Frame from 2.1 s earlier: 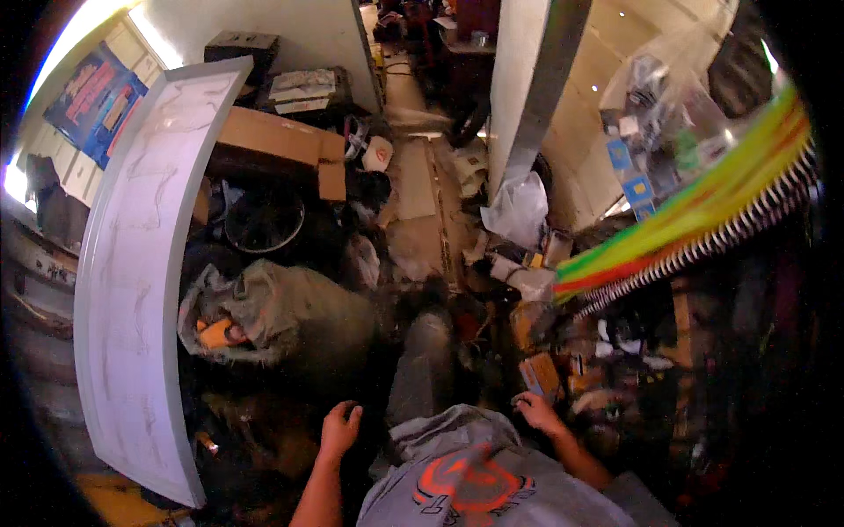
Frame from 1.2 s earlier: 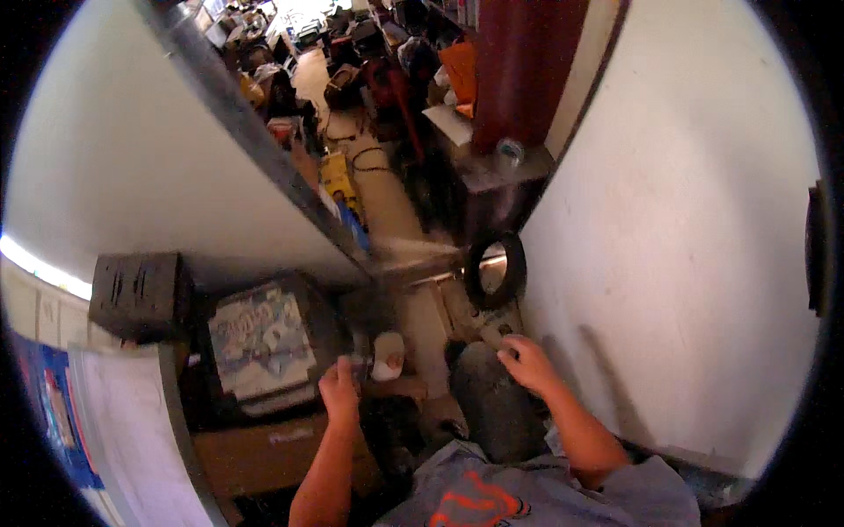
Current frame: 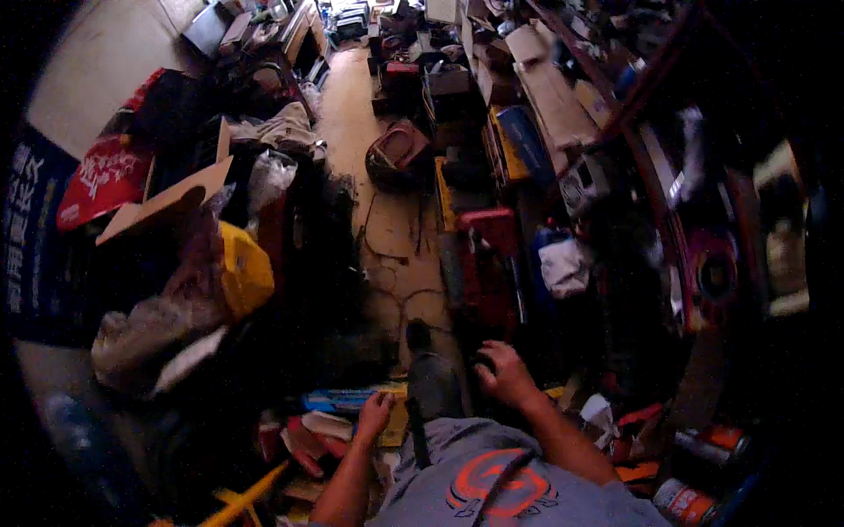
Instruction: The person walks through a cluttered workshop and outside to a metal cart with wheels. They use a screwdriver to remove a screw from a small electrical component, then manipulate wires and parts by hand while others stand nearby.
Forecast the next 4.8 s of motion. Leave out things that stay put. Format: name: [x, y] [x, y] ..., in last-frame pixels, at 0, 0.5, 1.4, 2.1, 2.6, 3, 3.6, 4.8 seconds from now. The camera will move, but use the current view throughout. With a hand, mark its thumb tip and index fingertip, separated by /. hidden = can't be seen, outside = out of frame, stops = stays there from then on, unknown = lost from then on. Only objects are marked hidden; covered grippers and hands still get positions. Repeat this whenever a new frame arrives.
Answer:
left hand: [389, 393]/[386, 396] [299, 299]/[297, 303] [283, 157]/[280, 168] [283, 52]/[282, 60] [311, 35]/[307, 38] [312, 30]/[304, 38] [334, 25]/[334, 32] outside
right hand: [478, 364]/[481, 348] [464, 264]/[466, 253] [433, 81]/[439, 86] [405, 85]/[408, 94] [422, 56]/[426, 61] [406, 10]/[411, 14] [415, 15]/[421, 17] outside

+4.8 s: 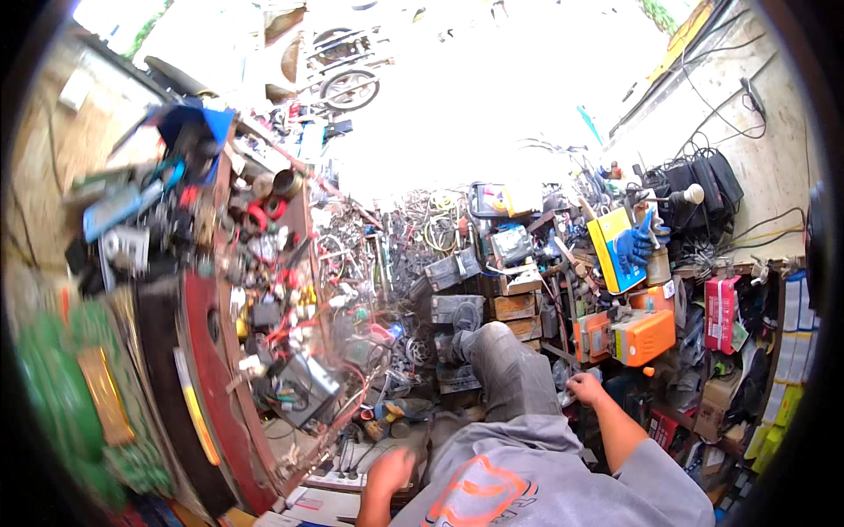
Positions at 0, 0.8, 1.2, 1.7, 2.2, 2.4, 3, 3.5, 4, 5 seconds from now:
left hand: [411, 458]/[405, 455] [416, 209]/[412, 208] [406, 173]/[404, 177] [351, 149]/[348, 159] [379, 79]/[376, 88] [374, 66]/[369, 74] [440, 42]/[439, 46] [410, 47]/[405, 49] [493, 17]/[489, 21] outside
right hand: [566, 384]/[568, 385] [558, 334]/[554, 341] [536, 285]/[534, 292] [517, 212]/[516, 221] [517, 183]/[515, 191] [511, 178]/[510, 187] [503, 118]/[505, 128] [518, 75]/[519, 82] [525, 95]/[523, 98] [597, 34]/[597, 38]

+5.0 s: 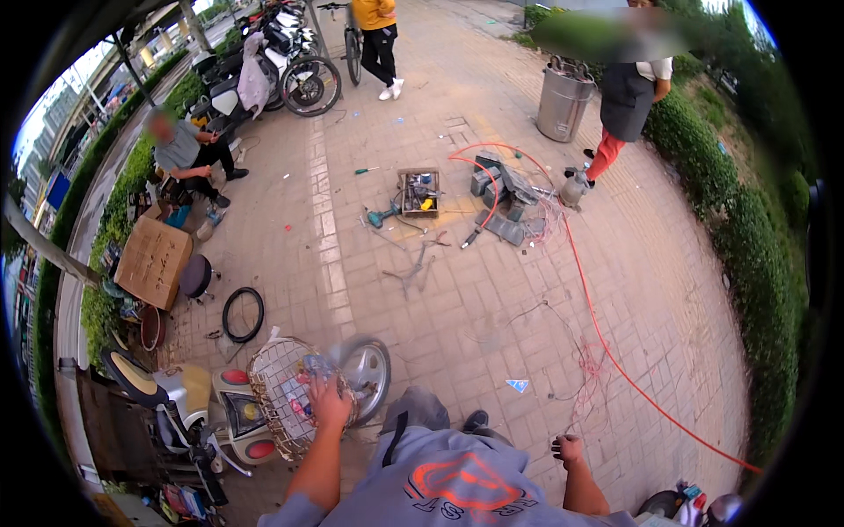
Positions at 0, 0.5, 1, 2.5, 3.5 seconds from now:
green-handled screwdriver: [365, 170] [365, 170] [365, 170] [365, 170] [332, 160]
left hand: [347, 393]/[334, 378] [362, 281]/[357, 278] [324, 318]/[324, 324] [344, 164]/[342, 165] [302, 155]/[301, 156]
right hand: [558, 437]/[556, 440] [508, 305]/[509, 310] [479, 250]/[482, 258] [364, 183]/[369, 187] [336, 173]/[341, 174]

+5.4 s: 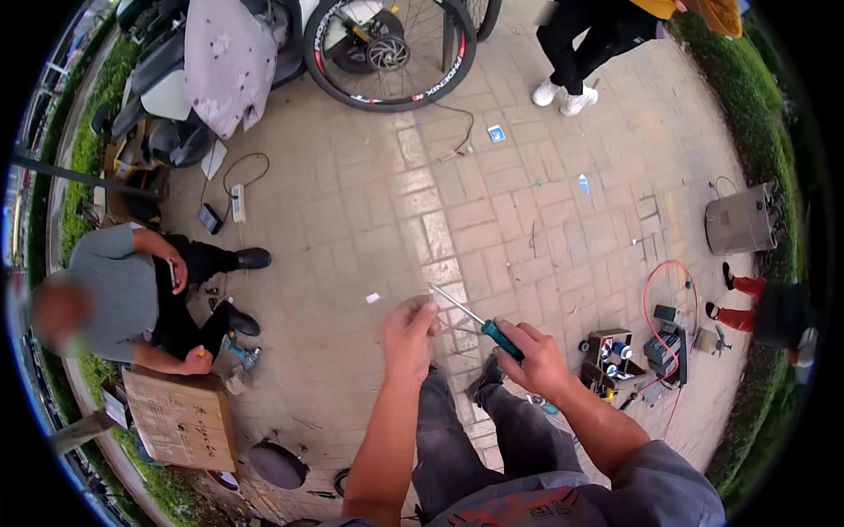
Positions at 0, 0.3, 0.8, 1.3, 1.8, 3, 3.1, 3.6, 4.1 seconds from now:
green-handled screwdriver: [487, 327] [647, 405] [706, 422] [628, 360] [688, 357] [603, 452] [607, 444] [644, 380] [665, 319]
left hand: [431, 304]/[430, 299] [513, 336]/[507, 323] [644, 375]/[635, 358] [403, 413]/[412, 396] [430, 492]/[412, 470] [357, 385]/[351, 375] [360, 369]/[356, 362] [470, 409]/[456, 402] [504, 402]/[494, 400]
right hand: [503, 354]/[504, 321] [603, 407]/[622, 375] [669, 425]/[690, 401] [632, 358]/[623, 348] [680, 358]/[676, 356] [591, 453]/[592, 447] [595, 446]/[595, 441] [633, 379]/[628, 379] [655, 330]/[651, 323]

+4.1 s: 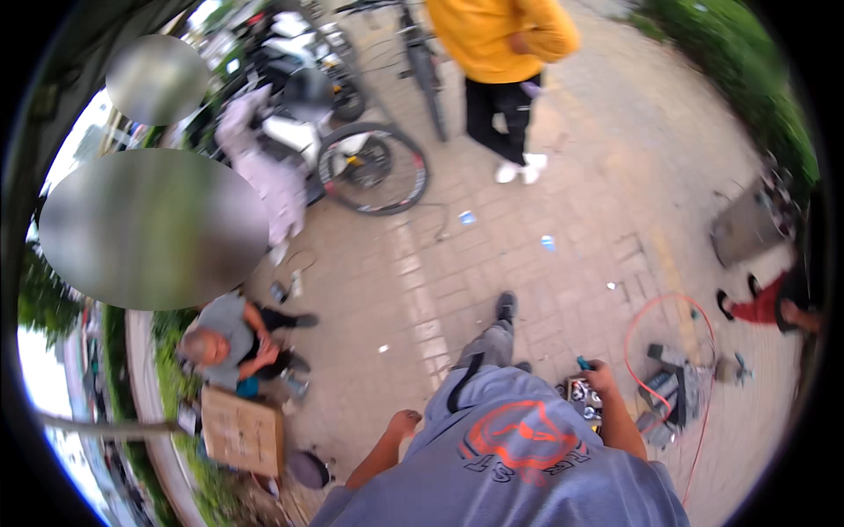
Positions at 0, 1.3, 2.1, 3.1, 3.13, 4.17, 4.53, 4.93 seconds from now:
green-handled screwdriver: [583, 364] [707, 298] [740, 210] [751, 202] [752, 201] [712, 198] [747, 186] [747, 187]
left hand: [427, 411]/[427, 412] [627, 160]/[619, 161] [724, 130]/[721, 132] [757, 193]/[760, 198] stops
right hand: [587, 373]/[589, 367] [701, 293]/[697, 301] [742, 201]/[738, 202] [756, 201]/[755, 198] [757, 202]/[756, 198] [718, 195]/[712, 197] [746, 181]/[745, 190] [747, 183]/[746, 191]

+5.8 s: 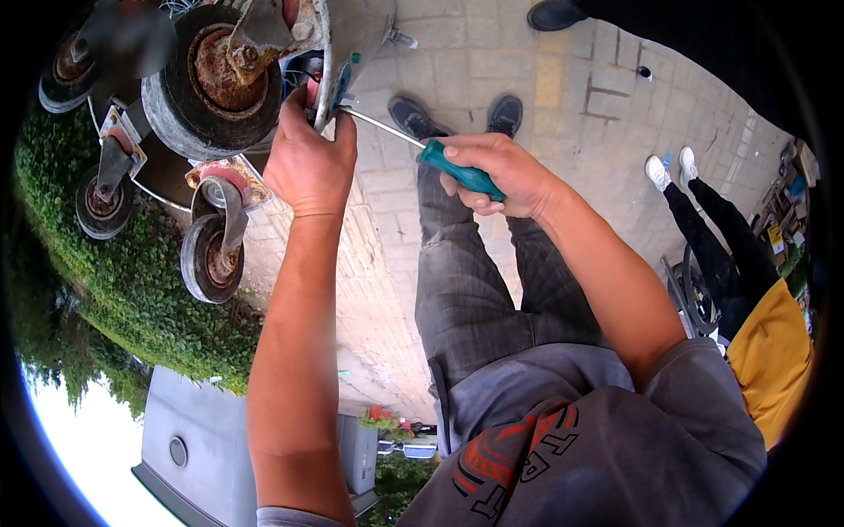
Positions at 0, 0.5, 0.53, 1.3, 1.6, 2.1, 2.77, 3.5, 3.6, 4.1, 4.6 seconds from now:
green-handled screwdriver: [429, 150] [429, 147] [429, 147] [429, 137] [430, 133] [428, 141] [428, 146] [433, 143] [431, 147] [432, 120] [431, 115]
left hand: [348, 111]/[299, 89] [341, 112]/[301, 93] [341, 112]/[301, 93] [338, 112]/[303, 95] [334, 113]/[304, 93] [334, 114]/[305, 96] [340, 114]/[300, 95] [331, 120]/[301, 98] [330, 121]/[298, 99] [336, 111]/[299, 88] [333, 103]/[298, 81]
right hand: [449, 152]/[425, 149] [446, 148]/[426, 144] [447, 147]/[426, 145] [434, 142]/[425, 152] [426, 160]/[437, 164] [429, 162]/[438, 157] [435, 152]/[418, 162] [446, 172]/[436, 128] [443, 171]/[434, 128] [455, 146]/[427, 97] [452, 143]/[430, 103]

